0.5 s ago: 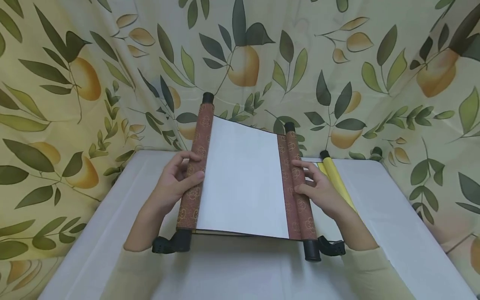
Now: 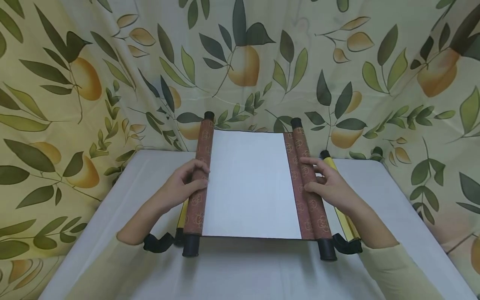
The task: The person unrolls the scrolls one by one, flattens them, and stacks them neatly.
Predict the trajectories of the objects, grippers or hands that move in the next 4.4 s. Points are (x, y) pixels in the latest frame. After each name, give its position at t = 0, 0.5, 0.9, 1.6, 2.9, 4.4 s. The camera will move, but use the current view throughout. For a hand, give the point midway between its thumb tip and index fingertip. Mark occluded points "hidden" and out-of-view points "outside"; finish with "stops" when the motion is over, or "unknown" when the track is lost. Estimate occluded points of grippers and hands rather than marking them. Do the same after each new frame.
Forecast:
red-brown scroll with white paper: (251, 182) (252, 184) (253, 186) (252, 186) (248, 188) (248, 192)
left hand: (216, 178) (215, 182) (214, 185) (212, 186) (201, 186) (194, 189)
right hand: (312, 173) (314, 174) (316, 174) (319, 175) (321, 177) (326, 179)

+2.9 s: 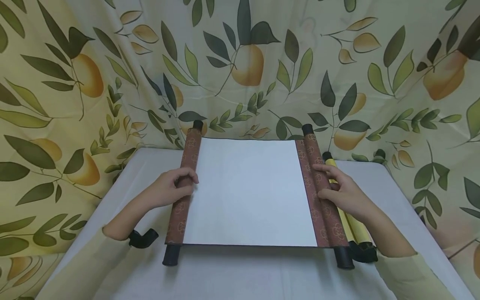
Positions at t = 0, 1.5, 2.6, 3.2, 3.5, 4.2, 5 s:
red-brown scroll with white paper: (251, 189) (250, 193) (248, 194) (246, 193) (246, 194) (249, 199) (247, 208)
left hand: (203, 186) (195, 189) (190, 186) (182, 182) unknown
right hand: (324, 179) (329, 181) (332, 182) (334, 183) (337, 183) (342, 188) (336, 197)

